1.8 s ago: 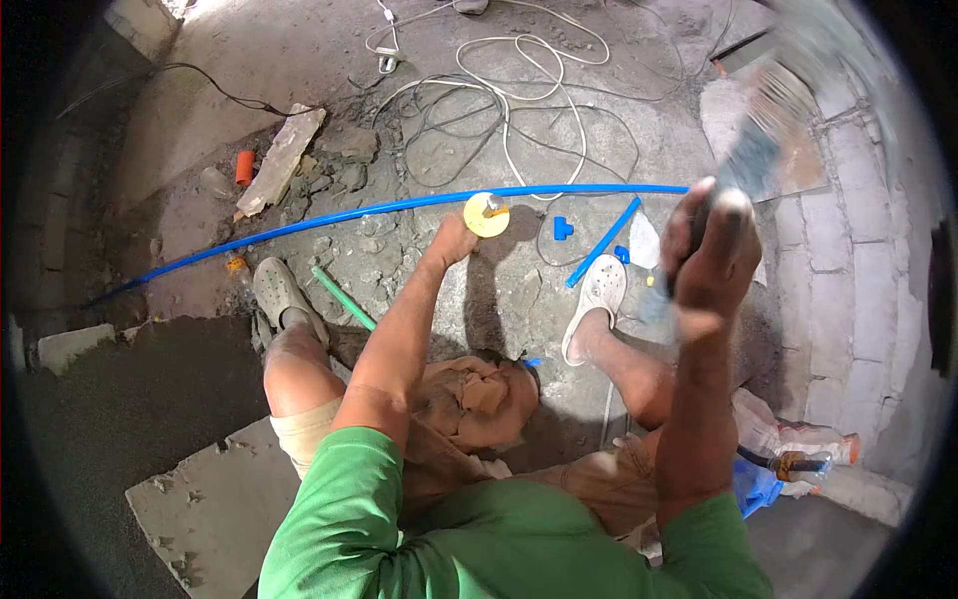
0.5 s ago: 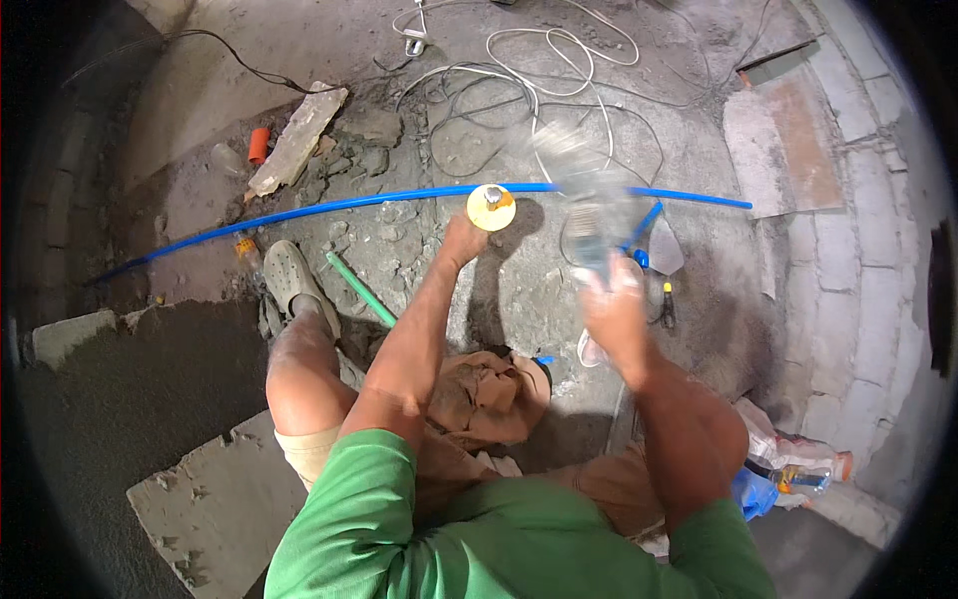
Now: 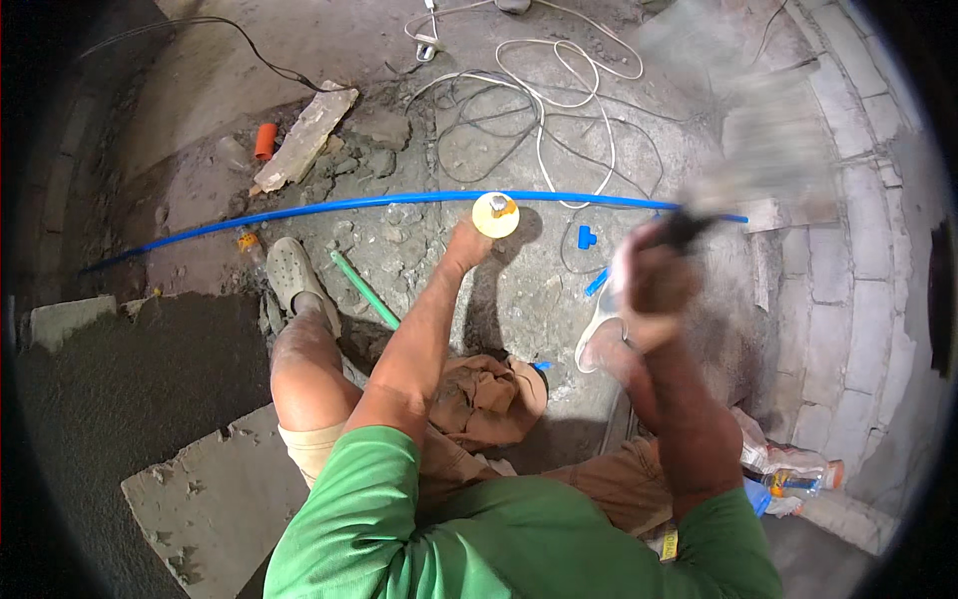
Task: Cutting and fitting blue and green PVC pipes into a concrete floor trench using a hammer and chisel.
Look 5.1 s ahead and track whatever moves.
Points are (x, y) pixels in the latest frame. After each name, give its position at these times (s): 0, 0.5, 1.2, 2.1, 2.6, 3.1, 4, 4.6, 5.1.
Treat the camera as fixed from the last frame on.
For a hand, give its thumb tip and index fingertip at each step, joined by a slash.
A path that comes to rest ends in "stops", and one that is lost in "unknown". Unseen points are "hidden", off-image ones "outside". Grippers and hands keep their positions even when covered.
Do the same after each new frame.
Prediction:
claw hammer with wrapped handle: (716, 192) (786, 184) (577, 254) (612, 143) (670, 7) (639, 14) (564, 216) (615, 246) (595, 164)
chisel with yellow hand guard: (494, 217) (513, 216) (506, 223) (482, 216) (470, 211) (469, 206) (492, 194) (467, 213) (460, 226)
right hand: (613, 233)/(645, 236) (696, 215)/(695, 202) (589, 266)/(606, 265) (581, 205)/(605, 201) (622, 75)/(614, 96) (619, 79)/(616, 103) (562, 235)/(582, 227) (617, 253)/(611, 277) (574, 220)/(594, 225)

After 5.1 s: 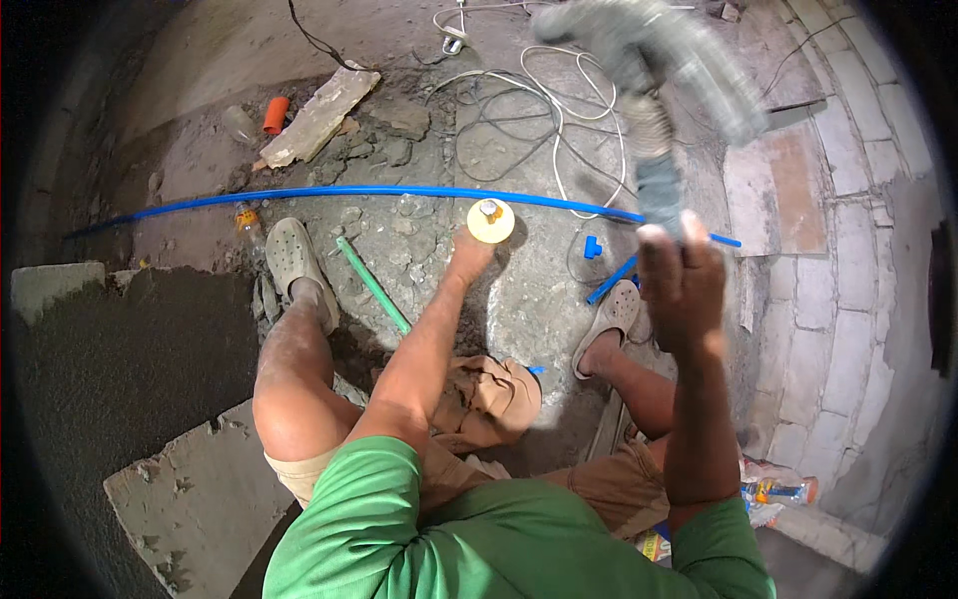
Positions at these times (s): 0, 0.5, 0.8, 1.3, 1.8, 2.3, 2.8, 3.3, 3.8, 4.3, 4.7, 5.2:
claw hammer with wrapped handle: (659, 183) (690, 69) (570, 250) (742, 249) (706, 319) (777, 369) (753, 360) (619, 279) (580, 275) (611, 286) (784, 390) (758, 446)
chisel with yellow hand guard: (489, 222) (490, 225) (503, 224) (563, 280) (475, 249) (360, 364) (353, 369) stops
short green pipe: (374, 285) (374, 285) (374, 285) (374, 285) (374, 285) (374, 285) (462, 256) (526, 274) (525, 270) (522, 271) (317, 184) (309, 292)
left hand: (502, 229)/(500, 219) (500, 235)/(499, 221) (511, 239)/(510, 229) (564, 291)/(559, 272) (476, 260)/(459, 250) (382, 320)/(362, 319) (451, 289)/(445, 295) (506, 299)/(494, 298) (499, 304)/(492, 306) (495, 293)/(479, 289) (314, 211)/(303, 223) (302, 300)/(291, 300)
right hand: (635, 234)/(646, 240) (662, 137)/(655, 147) (581, 269)/(605, 267) (720, 282)/(711, 293) (715, 327)/(691, 342) (785, 382)/(760, 384) (764, 375)/(731, 383) (614, 288)/(609, 296) (572, 281)/(569, 289) (607, 275)/(593, 294) (797, 388)/(770, 391) (753, 448)/(740, 448)

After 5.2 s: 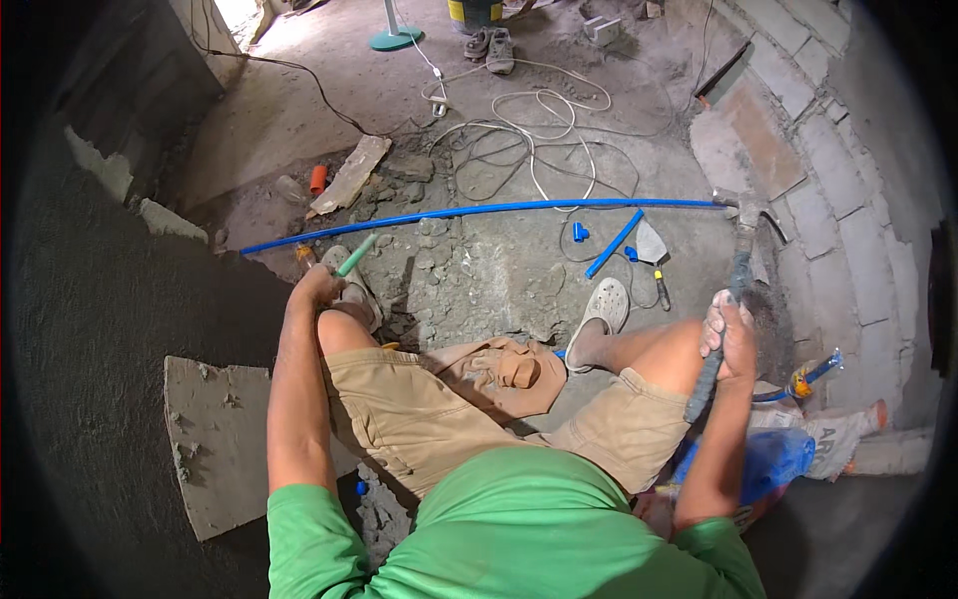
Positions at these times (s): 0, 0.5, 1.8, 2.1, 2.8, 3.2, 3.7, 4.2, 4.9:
claw hammer with wrapped handle: (735, 292) (711, 260) (715, 259) (680, 241) (577, 283) (547, 229) (529, 263) (530, 250) (547, 289)
short green pipe: (350, 262) (354, 260) (355, 265) (416, 240) (483, 296) (479, 294) (478, 290) (481, 292) (494, 293)
left hand: (346, 281)/(338, 285) (345, 285)/(337, 289) (342, 291)/(333, 292) (429, 265)/(425, 268) (478, 318)/(472, 324) (476, 319)/(469, 324) (477, 316)/(473, 322) (478, 321)/(473, 328) (500, 324)/(495, 330)
right hand: (729, 293)/(720, 304) (707, 256)/(698, 266) (714, 251)/(705, 261) (688, 253)/(683, 262) (575, 278)/(572, 297) (545, 228)/(549, 249) (524, 248)/(531, 268) (523, 242)/(534, 260) (543, 279)/(552, 294)

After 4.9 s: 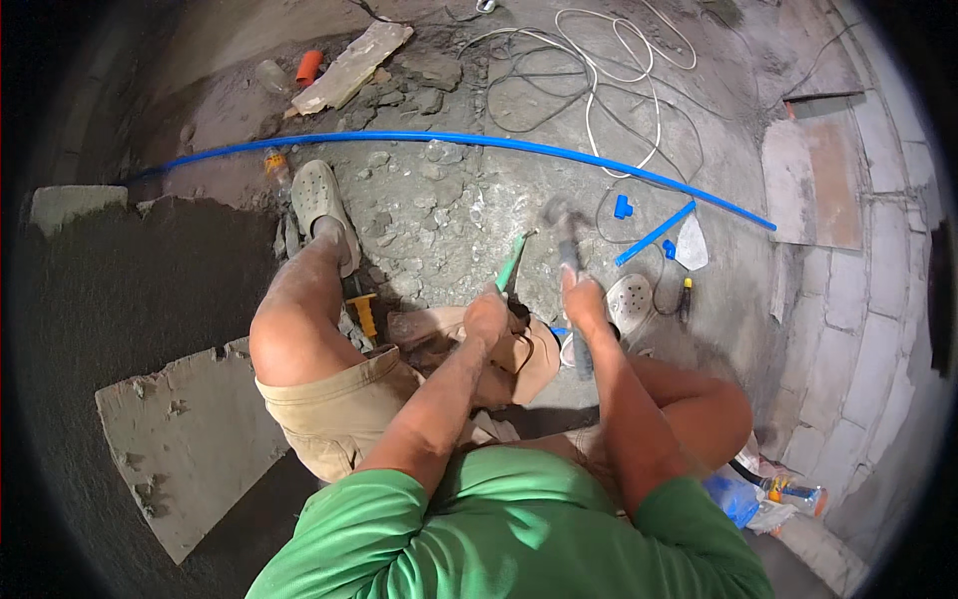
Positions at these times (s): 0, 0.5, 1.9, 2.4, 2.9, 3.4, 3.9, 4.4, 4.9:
claw hammer with wrapped handle: (572, 277) (574, 256) (626, 244) (591, 238) (627, 217) (589, 259) (608, 267) (616, 218) (588, 230)
short green pipe: (507, 270) (506, 270) (520, 251) (523, 249) (525, 242) (525, 245) (513, 257) (529, 242) (519, 244)
left hand: (503, 296)/(495, 298) (502, 295)/(495, 298) (514, 272)/(505, 279) (509, 272)/(503, 284) (509, 271)/(503, 268) (510, 267)/(506, 268) (502, 269)/(497, 271) (521, 251)/(503, 250) (516, 252)/(501, 252)
right hand: (571, 266)/(575, 282) (574, 245)/(582, 257) (625, 247)/(614, 262) (582, 236)/(583, 250) (623, 222)/(621, 237) (582, 264)/(594, 266) (606, 270)/(595, 286) (606, 234)/(605, 241) (579, 241)/(590, 244)

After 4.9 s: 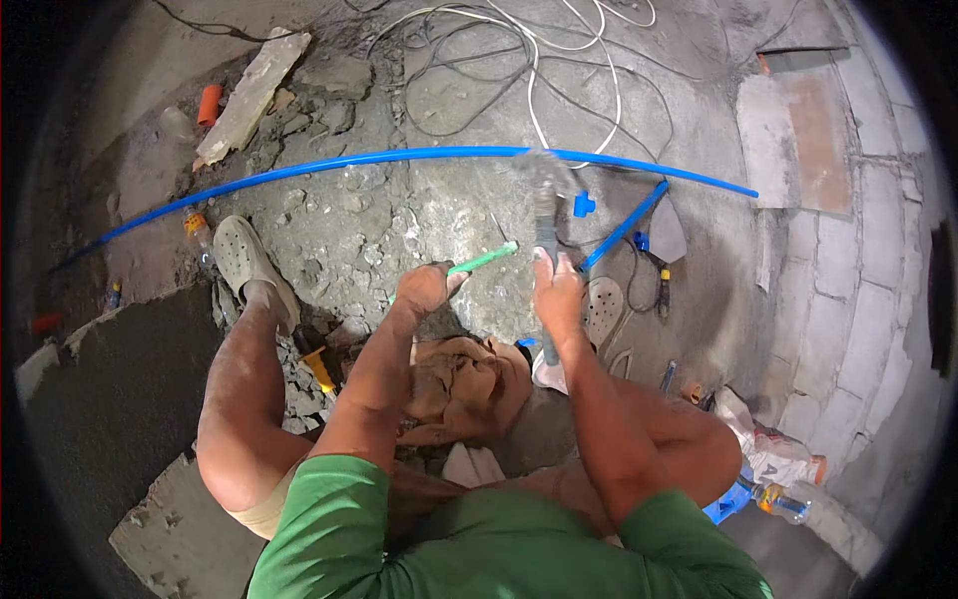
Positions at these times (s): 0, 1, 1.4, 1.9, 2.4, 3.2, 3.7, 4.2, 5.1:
claw hammer with wrapped handle: (546, 247) (554, 276) (541, 275) (560, 265) (596, 265) (565, 364) (546, 308) (530, 261) (578, 203)
short green pipe: (470, 265) (476, 265) (475, 269) (475, 269) (470, 259) (417, 275) (440, 267) (452, 265) (454, 264)
left hand: (467, 277)/(452, 275) (472, 276)/(456, 274) (471, 275)/(455, 274) (471, 278)/(454, 278) (459, 280)/(451, 277) (416, 299)/(415, 308) (433, 287)/(422, 290) (441, 289)/(431, 292) (444, 288)/(430, 290)
right hand: (536, 265)/(550, 260) (543, 279)/(556, 283) (533, 280)/(547, 281) (539, 269)/(551, 268) (589, 262)/(576, 273) (559, 362)/(554, 369) (541, 310)/(542, 320) (522, 264)/(534, 252) (561, 201)/(567, 195)

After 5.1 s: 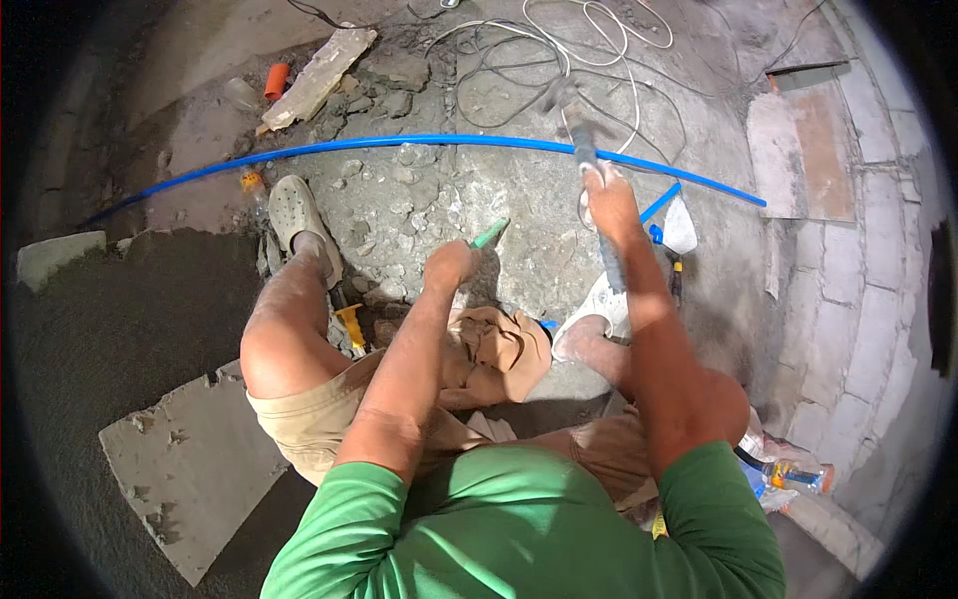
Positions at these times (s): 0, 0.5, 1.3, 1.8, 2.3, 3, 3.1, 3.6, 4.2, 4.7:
claw hammer with wrapped handle: (593, 180) (576, 264) (750, 313) (745, 306) (742, 304) hidden hidden hidden hidden hidden
short green pipe: (484, 238) (419, 262) (275, 150) (349, 147) (395, 154) (376, 242) (385, 282) (380, 297) stops
short blue pipe: (656, 207) (656, 207) (656, 207) (656, 207) (656, 207) (656, 207) (656, 207) (656, 207) (651, 222) (506, 244)
crumpled tan cloth: (497, 355) (497, 355) (497, 355) (497, 355) (497, 355) (497, 355) (497, 355) (492, 353) (478, 364) (468, 364)
left hand: (474, 255)/(461, 260) (412, 272)/(396, 279) (268, 169)/(264, 187) (323, 160)/(311, 157) (365, 165)/(352, 156) (359, 266)/(347, 267) (377, 298)/(364, 295) (477, 331)/(468, 322) (492, 392)/(486, 391) (454, 319)/(453, 314)
right hand: (579, 175)/(584, 174) (570, 253)/(567, 260) (751, 299)/(743, 304) (750, 280)/(738, 290) (750, 280)/(732, 288) (656, 332)/(660, 332) (635, 340)/(640, 339) (656, 238)/(663, 251) (614, 245)/(613, 252) (488, 314)/(497, 304)

